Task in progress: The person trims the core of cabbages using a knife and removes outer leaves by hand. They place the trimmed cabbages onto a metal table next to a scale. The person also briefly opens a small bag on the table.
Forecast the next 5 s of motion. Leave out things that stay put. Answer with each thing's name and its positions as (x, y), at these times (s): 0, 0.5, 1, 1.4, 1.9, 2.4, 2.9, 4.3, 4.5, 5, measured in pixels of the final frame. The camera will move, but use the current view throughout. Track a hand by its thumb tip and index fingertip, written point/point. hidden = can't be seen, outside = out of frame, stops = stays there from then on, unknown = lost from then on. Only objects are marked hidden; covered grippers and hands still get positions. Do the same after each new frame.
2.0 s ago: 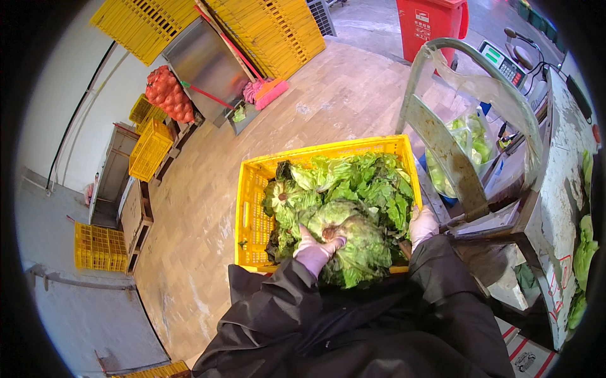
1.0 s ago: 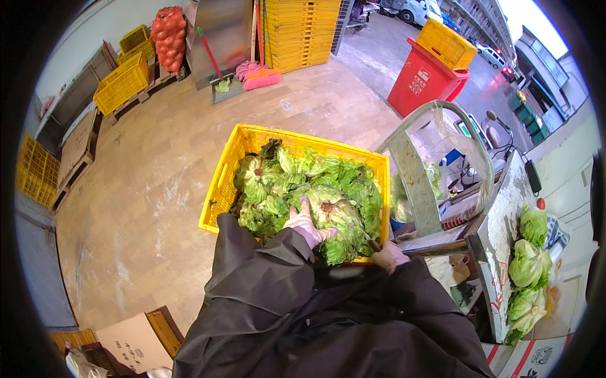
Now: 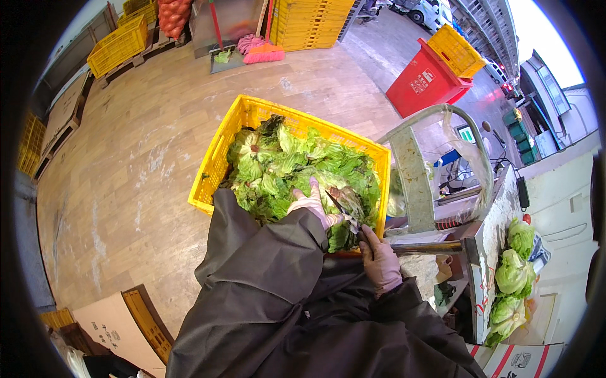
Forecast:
knife with a brown handle: (349, 218) (343, 208) (360, 205) (353, 219) (354, 221) (344, 210) (336, 199) (346, 214) (343, 210) (338, 202)
right hand: (363, 246)/(367, 229) (355, 228)/(356, 216) (359, 214)/(360, 206) (362, 241)/(365, 226) (364, 241)/(365, 227) (353, 230)/(354, 217) (343, 214)/(344, 205) (354, 233)/(354, 220) (354, 229)/(354, 218) (346, 219)/(347, 208)

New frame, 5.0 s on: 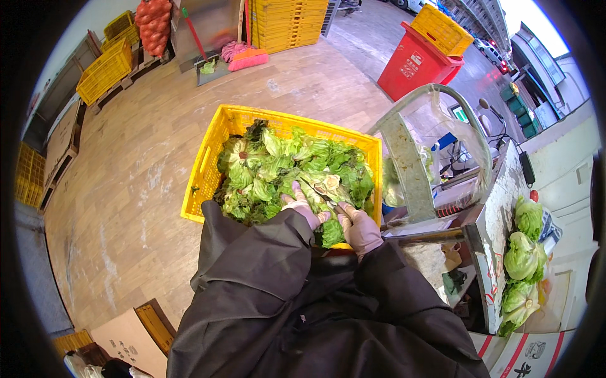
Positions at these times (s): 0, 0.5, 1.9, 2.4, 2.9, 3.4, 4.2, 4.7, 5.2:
knife with a brown handle: (329, 200) (332, 198) (339, 216) (334, 211) (333, 206) (340, 205) (339, 218) (333, 211) (330, 205)
right hand: (340, 216)/(341, 205) (337, 208)/(338, 197) (350, 230)/(349, 218) (344, 224)/(343, 214) (338, 216)/(339, 206) (344, 210)/(345, 203) (350, 233)/(348, 221) (345, 227)/(346, 215) (340, 221)/(339, 211)

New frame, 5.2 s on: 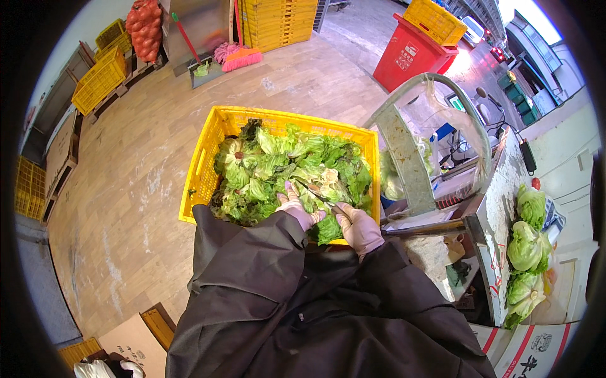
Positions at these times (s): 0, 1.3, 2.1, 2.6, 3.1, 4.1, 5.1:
green lettuce head: (314, 198) (308, 200) (309, 196) (314, 200) (317, 201) (309, 198) (299, 191)
knife with a brown handle: (327, 201) (327, 206) (327, 202) (338, 201) (379, 209) (366, 208) hidden
left hand: (324, 217)/(282, 182) (317, 216)/(279, 181) (318, 217)/(279, 182) (319, 217)/(281, 183) (316, 218)/(281, 184) (274, 199)/(266, 184) (276, 198)/(266, 190)
right hand: (337, 217)/(336, 206) (333, 217)/(334, 205) (333, 211)/(335, 202) (345, 211)/(346, 202) (385, 220)/(386, 218) (325, 213)/(347, 206) (346, 203)/(358, 187)

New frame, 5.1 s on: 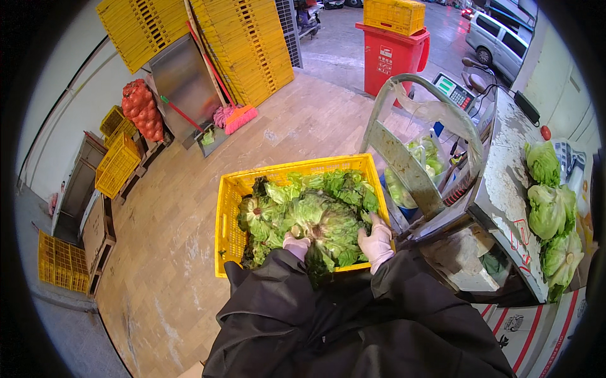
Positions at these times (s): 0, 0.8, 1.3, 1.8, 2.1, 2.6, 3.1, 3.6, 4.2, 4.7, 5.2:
green lettuce head: (324, 227) (337, 219) (338, 219) (333, 214) (333, 217) (334, 220) (335, 222) (333, 220) (332, 220) (331, 222) (339, 220)
left hand: (309, 237)/(299, 231) (318, 223)/(299, 208) (332, 234)/(315, 207) (333, 239)/(323, 217) (295, 233)/(294, 217) (321, 233)/(322, 212) (322, 232)/(324, 220) (324, 230)/(328, 216) (320, 233)/(323, 225) (290, 227)/(271, 210) (340, 231)/(308, 220)
right hand: (362, 228)/(371, 211) (360, 207)/(363, 187) (352, 215)/(359, 194) (341, 244)/(341, 213) (344, 244)/(343, 215) (346, 248)/(340, 224) (348, 218)/(349, 194) (337, 235)/(337, 222) (333, 236)/(336, 220) (340, 249)/(337, 224) (350, 251)/(353, 214)

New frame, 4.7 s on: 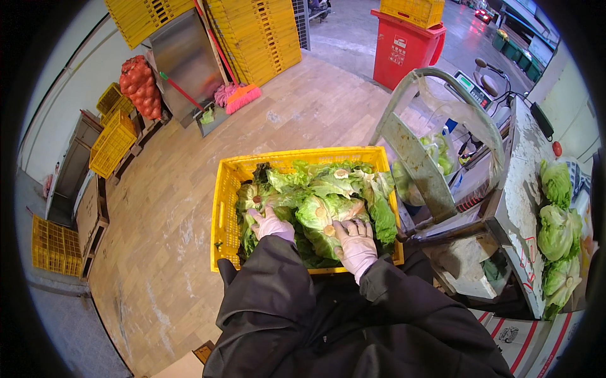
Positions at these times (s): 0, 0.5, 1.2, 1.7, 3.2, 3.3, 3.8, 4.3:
green lettuce head: (330, 219) (337, 216) (320, 213) (306, 194) (306, 193) (300, 189) (302, 185) (284, 181)
large outer lettuce leaf: hidden hidden hidden hidden hidden hidden (350, 201) (350, 185)
left hand: (284, 223)/(264, 203) (336, 225)/(302, 212) (306, 211)/(296, 218) (278, 197)/(281, 202) (283, 198)/(283, 194) (280, 197)/(278, 194) (281, 195)/(270, 192) (255, 191)/(267, 175)
right hand: (339, 248)/(337, 222) (349, 251)/(355, 212) (336, 247)/(333, 232) (324, 243)/(326, 229) (357, 197)/(369, 178) (328, 217)/(357, 189) (351, 207)/(352, 210) (363, 208)/(365, 208)

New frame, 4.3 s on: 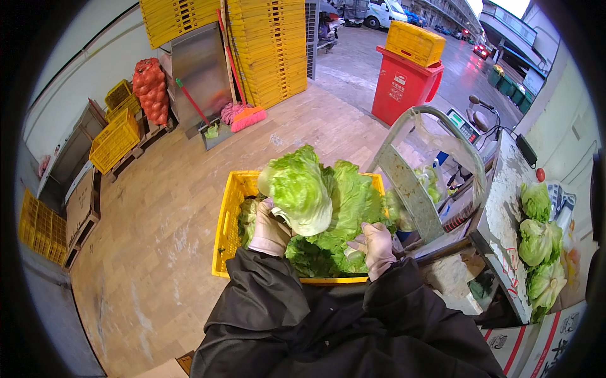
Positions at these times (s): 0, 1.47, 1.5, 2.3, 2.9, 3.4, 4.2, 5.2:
green lettuce head: (298, 193) (315, 198) (312, 197) (286, 196) (277, 203) (274, 200) (302, 214) (353, 229)
large outer lettuce leaf: (353, 203) (380, 175) (379, 173) (377, 168) (373, 176) (338, 209) hidden hidden
left hand: (273, 198)/(283, 187) (264, 203)/(296, 184) (259, 200)/(293, 183) (269, 192)/(281, 167) (254, 190)/(274, 170) (257, 194)/(277, 175) (274, 205)/(291, 189) (302, 200)/(324, 202)
right hand: (363, 223)/(365, 225) (349, 213)/(354, 193) (349, 211)/(355, 190) (364, 188)/(366, 173) (373, 184)/(373, 169) (338, 222)/(356, 200) (343, 211)/(333, 199) (369, 218)/(349, 212)

